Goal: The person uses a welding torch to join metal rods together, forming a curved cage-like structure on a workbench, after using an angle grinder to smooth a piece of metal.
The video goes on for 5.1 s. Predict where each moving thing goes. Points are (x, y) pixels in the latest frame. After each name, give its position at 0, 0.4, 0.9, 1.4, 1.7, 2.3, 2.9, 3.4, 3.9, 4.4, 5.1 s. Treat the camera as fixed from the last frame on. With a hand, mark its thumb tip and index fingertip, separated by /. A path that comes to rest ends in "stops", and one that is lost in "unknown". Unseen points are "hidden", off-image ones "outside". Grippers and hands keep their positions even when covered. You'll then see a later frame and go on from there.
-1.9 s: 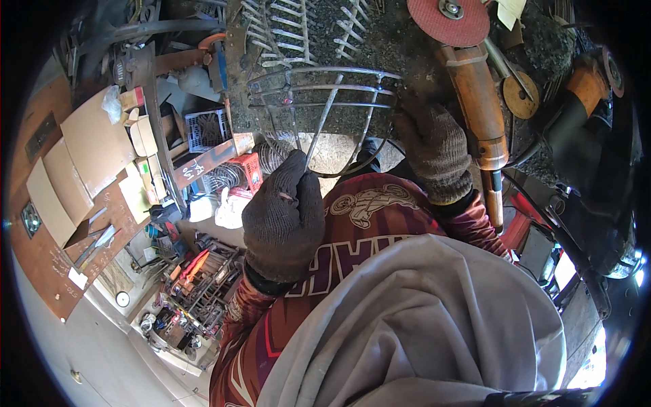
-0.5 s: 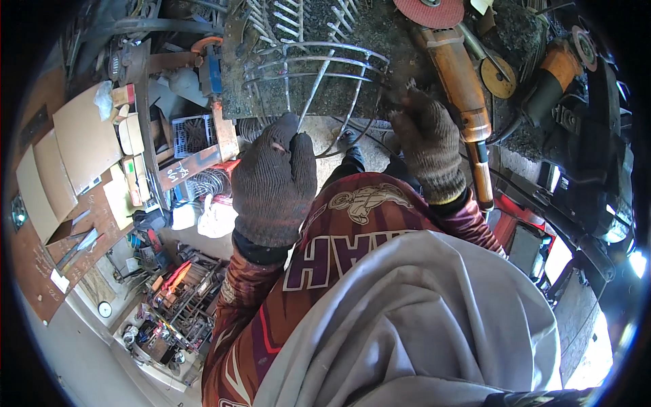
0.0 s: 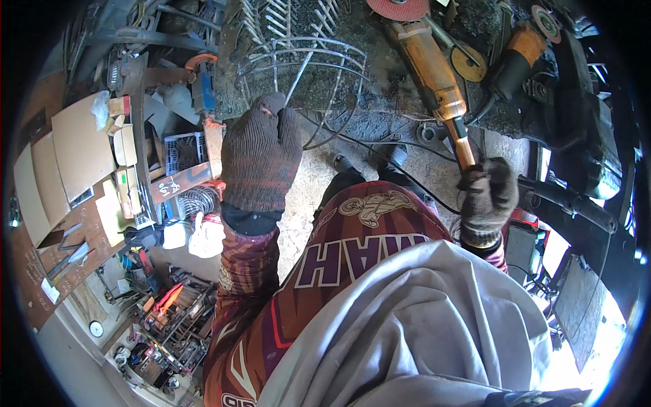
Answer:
welding electrode holder: (578, 205) (578, 205) (589, 207) (633, 203) (596, 105) (559, 106) (527, 93) (518, 88) (506, 84) (501, 83) (499, 83)
short straight metal rod: (299, 77) (293, 67) (301, 59) (309, 60) (295, 72) (295, 70) (287, 75) (284, 73) (281, 75) stops
left hand: (287, 115)/(282, 102) (286, 95)/(278, 86) (297, 82)/(288, 81) (294, 91)/(281, 86) (287, 103)/(278, 99) (280, 111)/(276, 96) (271, 115)/(268, 95) (266, 130)/(266, 109) (263, 123)/(264, 108) (264, 118)/(260, 103) (261, 118)/(258, 102)
right hand: (472, 173)/(482, 164) (552, 193)/(558, 194) (554, 170)/(557, 176) (599, 176)/(611, 158) (570, 123)/(564, 93) (540, 137)/(540, 97) (521, 130)/(501, 126) (526, 117)/(497, 117) (507, 125)/(494, 114) (512, 119)/(491, 113) (505, 120)/(490, 113)

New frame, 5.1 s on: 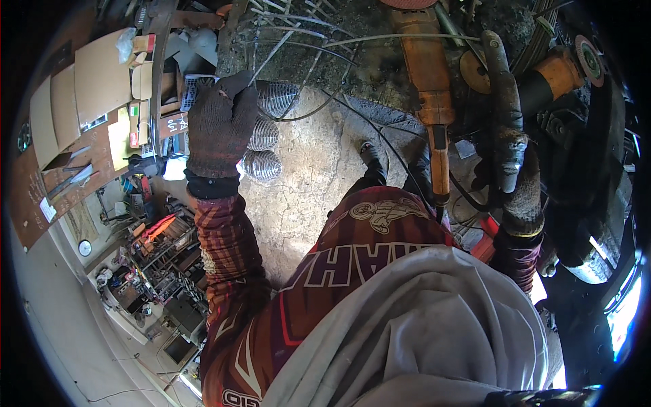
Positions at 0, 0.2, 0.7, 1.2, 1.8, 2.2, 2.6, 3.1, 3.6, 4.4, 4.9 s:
welding electrode holder: (507, 110) (505, 108) (518, 107) (506, 108) (503, 108) (504, 108) (519, 107) (516, 108) (513, 106) (528, 107) (516, 107)
left hand: (251, 94)/(248, 80) (237, 99)/(235, 90) (248, 93)/(246, 76) (247, 96)/(246, 85) (248, 88)/(246, 78) (248, 85)/(245, 77) (245, 94)/(244, 75) (253, 90)/(250, 74) (249, 85)/(249, 71) (252, 87)/(249, 68) (252, 90)/(248, 74)
right hand: (508, 149)/(496, 136) (509, 146)/(495, 135) (509, 151)/(496, 136) (507, 148)/(495, 135) (506, 158)/(498, 138) (512, 143)/(510, 129) (528, 154)/(503, 138) (507, 163)/(510, 131) (518, 154)/(500, 138) (508, 159)/(502, 137) (516, 148)/(507, 130)

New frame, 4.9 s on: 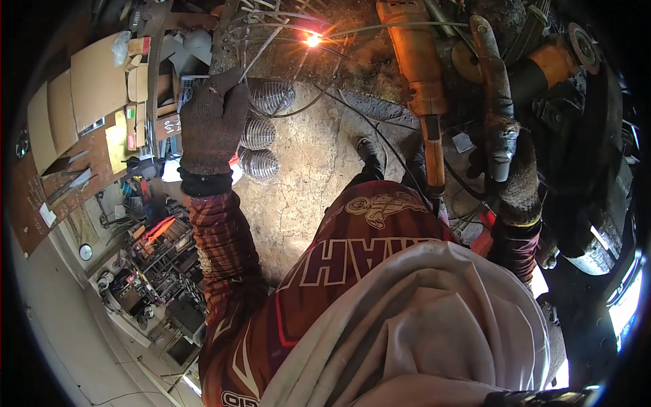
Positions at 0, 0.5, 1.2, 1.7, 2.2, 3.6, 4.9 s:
welding electrode holder: (498, 97) (495, 94) (507, 94) (502, 98) (497, 95) (524, 102) (525, 119)
curved wire cage frame: (286, 51) (286, 51) (286, 51) (286, 51) (286, 51) (286, 51) (289, 27)
left hand: (242, 91)/(237, 76) (236, 89)/(228, 77) (239, 89)/(238, 71) (246, 88)/(243, 73) (230, 94)/(220, 87) (247, 84)/(244, 71) (318, 69)/(312, 52)
right hand: (500, 137)/(491, 120) (492, 146)/(486, 128) (508, 145)/(491, 129) (492, 155)/(491, 125) (504, 145)/(488, 129) (533, 144)/(501, 129) (520, 157)/(515, 130)

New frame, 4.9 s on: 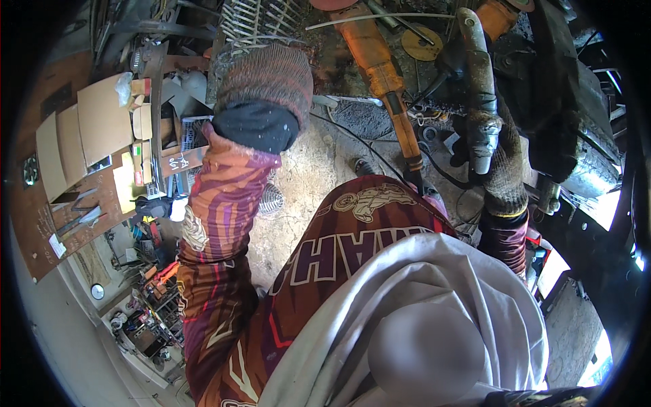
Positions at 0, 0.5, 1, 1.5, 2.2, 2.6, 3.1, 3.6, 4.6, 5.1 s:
welding electrode holder: (481, 86) (483, 86) (483, 84) (486, 89) (499, 175) (239, 140) (181, 188) (184, 173) (184, 69) (220, 41)
short straight metal rod: hidden hidden hidden hidden (361, 148) (275, 145) (208, 148) (251, 124) (255, 96) (227, 78)
curved wire cage frame: (259, 56) (261, 66) (263, 69) stops
left hand: (288, 87)/(281, 74) (288, 94)/(283, 76) (293, 110)/(284, 89) (300, 100)/(289, 87) (331, 171)/(340, 152) (294, 207)/(284, 176) (238, 213)/(224, 186) (233, 199)/(230, 169) (206, 102)/(209, 87) (228, 85)/(240, 63)
right hand: (486, 123)/(477, 102) (479, 124)/(472, 107) (488, 121)/(474, 109) (492, 125)/(476, 102) (471, 217)/(469, 172) (249, 200)/(265, 148) (219, 201)/(222, 167) (237, 150)/(235, 146) (252, 113)/(271, 98) (224, 112)/(233, 99)

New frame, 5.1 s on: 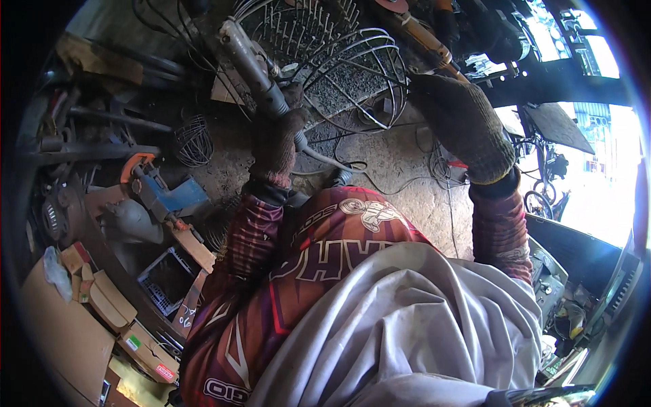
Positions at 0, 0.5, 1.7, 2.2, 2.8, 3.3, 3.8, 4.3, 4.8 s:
welding electrode holder: (252, 67) (287, 64) (294, 66) (272, 70) (166, 138) (190, 98) (233, 58) (233, 52) (289, 50)
short straight metal rod: (376, 73) (365, 66) (355, 73) (358, 76) (354, 75) (362, 78) stops
left hand: (303, 112)/(291, 88) (315, 112)/(304, 92) (318, 116)/(308, 104) (312, 115)/(304, 101) (232, 163)/(219, 146) (228, 144)/(226, 127) (256, 122)/(259, 104) (259, 117)/(261, 97) (295, 112)/(300, 94)
right hand: (420, 97)/(416, 85) (405, 83)/(399, 71) (384, 102)/(384, 88) (384, 105)/(384, 91) (374, 101)/(375, 89) (384, 107)/(390, 95) stops

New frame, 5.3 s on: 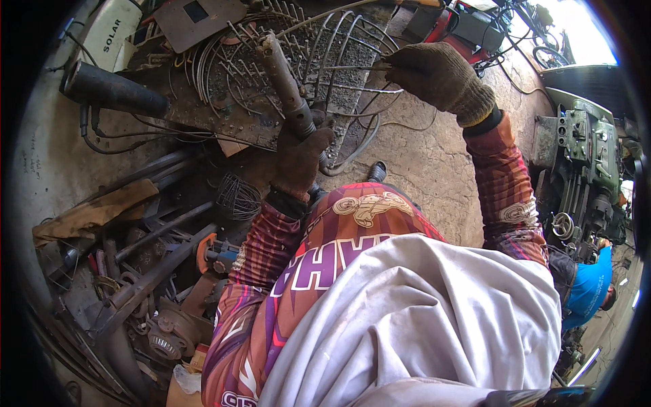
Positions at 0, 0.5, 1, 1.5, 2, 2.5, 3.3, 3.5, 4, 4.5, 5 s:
welding electrode holder: (284, 81) (294, 81) (298, 83) (259, 110) (200, 187) (211, 185) (224, 179) stops
left hand: (329, 133)/(320, 114) (335, 135)/(326, 122) (335, 134)/(327, 121) (318, 146)/(309, 131) (251, 205)/(239, 193) (252, 206)/(239, 192) (257, 204)/(250, 195) stops
right hand: (393, 76)/(389, 64) (391, 77)/(391, 68) (393, 85)/(392, 74) stops

